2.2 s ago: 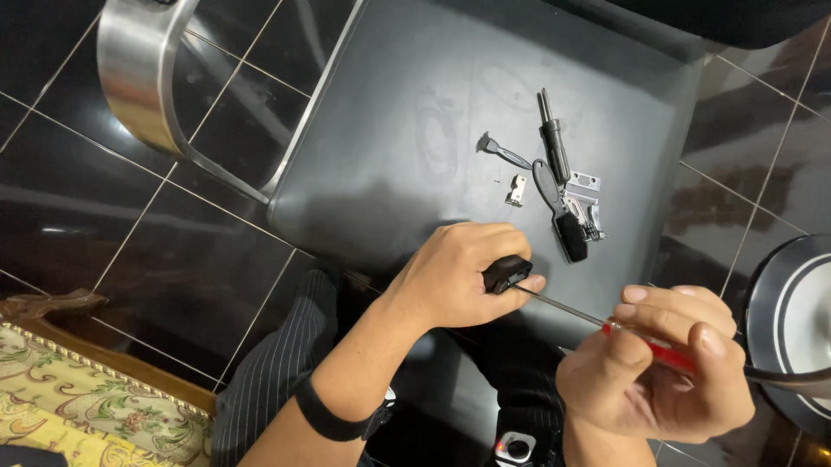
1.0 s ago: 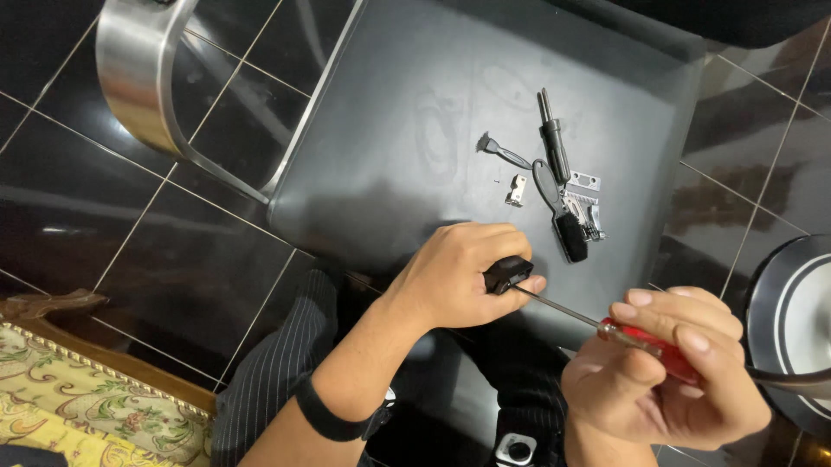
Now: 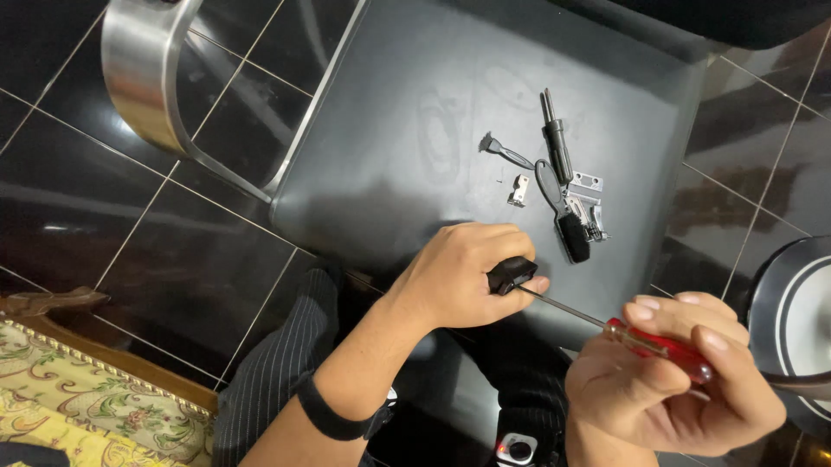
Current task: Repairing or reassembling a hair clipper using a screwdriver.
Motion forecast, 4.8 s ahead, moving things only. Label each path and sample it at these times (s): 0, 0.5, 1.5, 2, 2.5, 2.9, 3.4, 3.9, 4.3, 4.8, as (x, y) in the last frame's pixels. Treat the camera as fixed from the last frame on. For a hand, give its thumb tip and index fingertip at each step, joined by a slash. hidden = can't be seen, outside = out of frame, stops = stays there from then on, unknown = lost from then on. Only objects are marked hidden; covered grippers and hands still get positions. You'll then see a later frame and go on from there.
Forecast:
right hand: (663, 371)/(715, 341) (685, 382)/(719, 329) (695, 360)/(717, 337) (697, 370)/(709, 334) (648, 349)/(713, 337) (697, 347)/(722, 330) (655, 346)/(708, 333) (650, 342)/(710, 336) (648, 339)/(708, 334) (646, 330)/(715, 331)

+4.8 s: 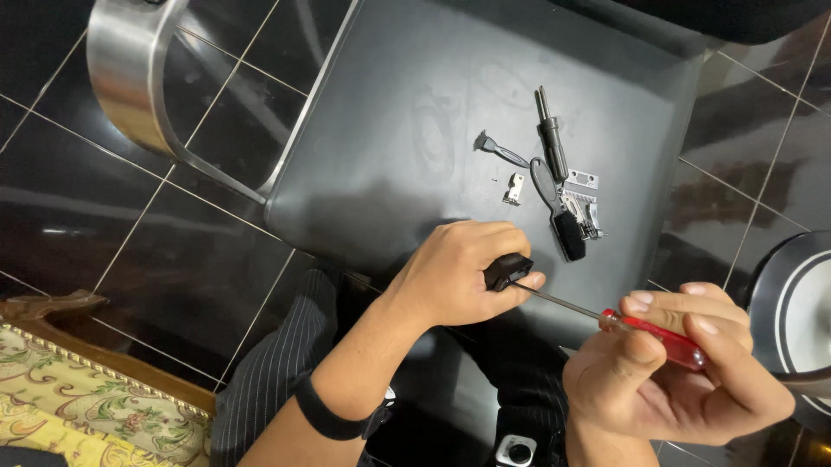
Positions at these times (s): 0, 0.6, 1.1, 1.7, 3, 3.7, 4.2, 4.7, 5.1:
black hair clipper body: (506, 270) (508, 269) (506, 268) (506, 268) (503, 267) (473, 263) (479, 262) stops
red-handled screwdriver: (610, 319) (606, 317) (605, 315) (605, 314) (668, 346) (625, 329) (588, 329) (586, 326) (577, 331)
left hand: (544, 282)/(510, 267) (540, 281)/(511, 265) (543, 279)/(508, 264) (545, 280)/(508, 264) (538, 277)/(510, 259) (520, 268)/(495, 259) (519, 262)/(493, 253) stops
right hand: (642, 328)/(711, 328) (647, 346)/(694, 322) (642, 341)/(700, 315) (642, 335)/(701, 316) (757, 401)/(786, 367) (696, 364)/(730, 338) (627, 371)/(680, 350) (626, 373)/(673, 351) (622, 375)/(656, 346)

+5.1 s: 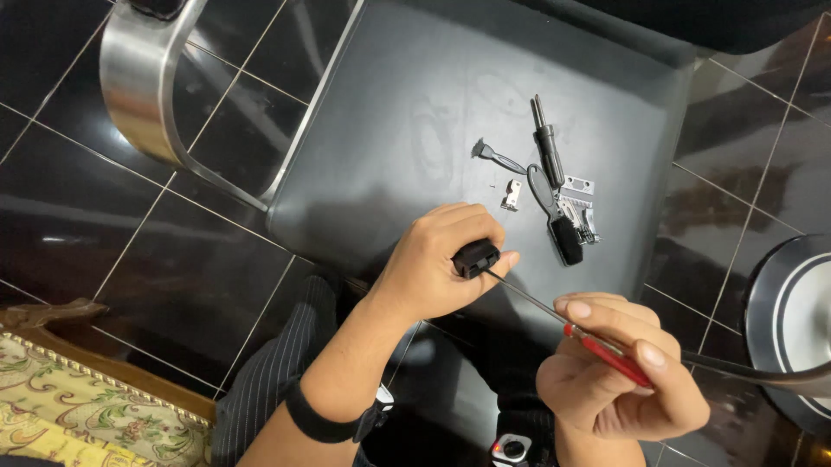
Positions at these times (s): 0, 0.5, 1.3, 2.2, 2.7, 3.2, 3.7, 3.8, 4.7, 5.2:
black hair clipper body: (475, 257) (480, 257) (481, 256) (466, 244) (448, 215) (450, 214) (465, 229) (468, 232) (449, 224) (446, 231)
red-handled screwdriver: (571, 330) (568, 323) (565, 318) (647, 314) (527, 264) hidden hidden hidden (539, 223) (539, 223)
left hand: (514, 257)/(488, 249) (516, 257)/(492, 246) (515, 253)/(491, 247) (497, 249)/(483, 225) (474, 228)/(451, 203) (476, 227)/(451, 200) (489, 247)/(476, 204) (491, 250)/(484, 207) (453, 208)/(458, 190) (459, 243)/(478, 180)
right hand: (615, 372)/(648, 344) (591, 355)/(650, 338) (580, 339)/(642, 331) (715, 342)/(734, 332) (543, 226)/(538, 217) (523, 231)/(523, 224) (511, 220)/(515, 213) (509, 218)/(514, 213) (522, 210)/(532, 210) (523, 212)/(528, 211)

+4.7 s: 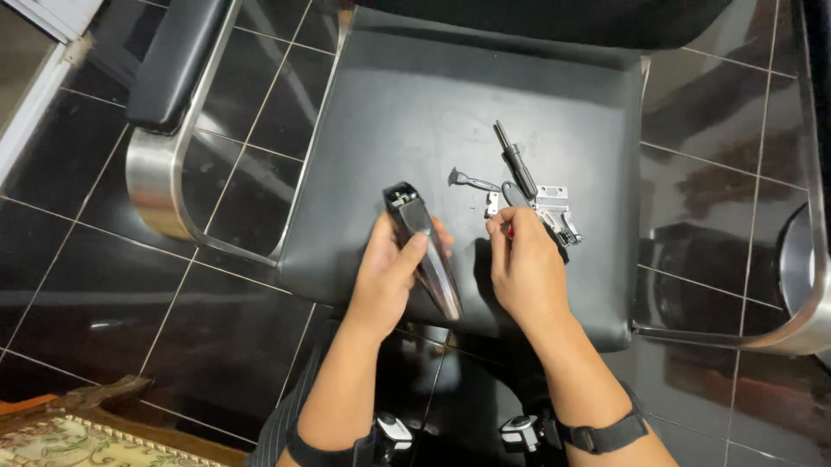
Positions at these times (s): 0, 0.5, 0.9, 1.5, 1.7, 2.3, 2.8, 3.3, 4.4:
black hair clipper body: (423, 249) (421, 256) (431, 271) (432, 276) (437, 278) (452, 274) (468, 286) (473, 289) (457, 313)
left hand: (423, 235)/(428, 217) (431, 265)/(443, 206) (454, 289)/(460, 223) (448, 294)/(462, 237) (451, 295)/(467, 249) (476, 308)/(473, 258) (477, 304)/(475, 257) (479, 305)/(481, 260) (476, 288)/(453, 276)

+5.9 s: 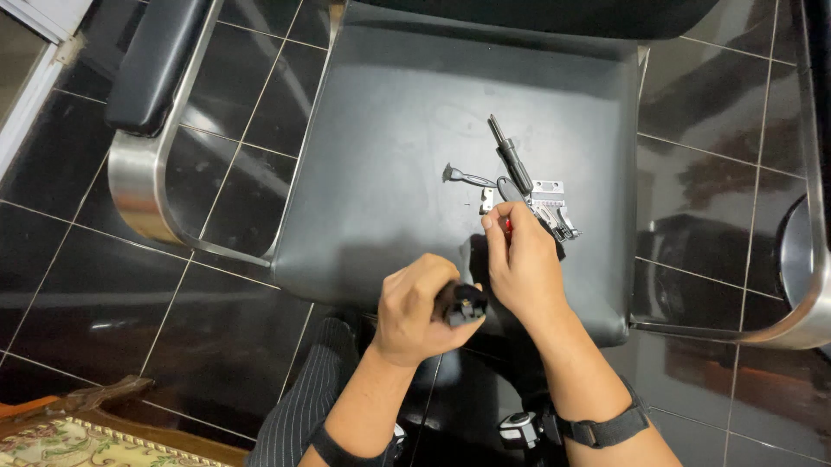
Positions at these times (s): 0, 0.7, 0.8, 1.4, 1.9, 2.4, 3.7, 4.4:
black hair clipper body: (460, 304) (438, 261) (434, 261) (437, 270) (434, 281) (433, 284) (392, 264) (388, 266)
red-handled screwdriver: (506, 226) (508, 232) (507, 232) (501, 268) (492, 265) (500, 265) (461, 253) (462, 271)
left hand: (479, 294)/(451, 270) (465, 268)/(437, 232) (462, 268)/(438, 232) (461, 270)/(447, 239) (461, 272)/(449, 254) (462, 273)/(449, 264) (419, 250)/(406, 245) (417, 258)/(406, 253)
right hand: (488, 218)/(495, 219) (484, 218)/(492, 219) (483, 218)/(491, 220) (474, 255)/(483, 251) (463, 258)/(472, 256) (465, 263)/(472, 265) (473, 259)/(451, 243) (471, 281)/(434, 253)

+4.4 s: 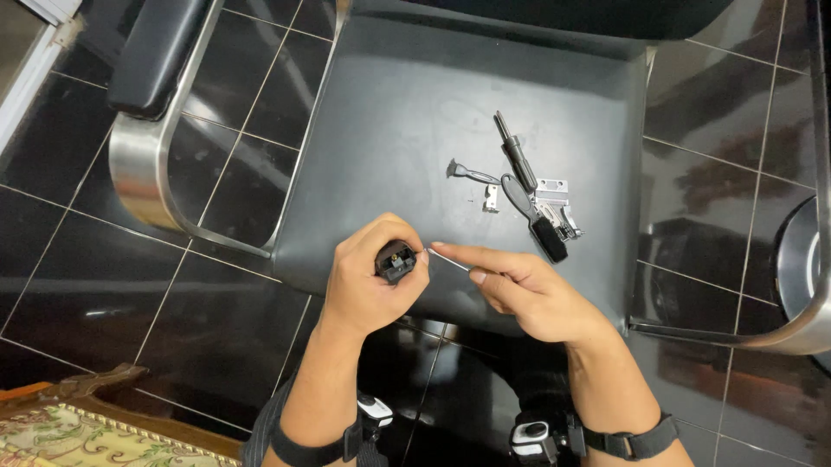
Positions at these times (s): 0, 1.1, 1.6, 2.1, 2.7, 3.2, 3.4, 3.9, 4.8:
left hand: (424, 253)/(413, 247) (425, 254)/(415, 249) (426, 254)/(416, 249) (428, 257)/(418, 250) (431, 268)/(421, 257) (433, 267)/(426, 257) (434, 266)/(425, 257) (435, 262)/(426, 250) (436, 250)/(424, 239)

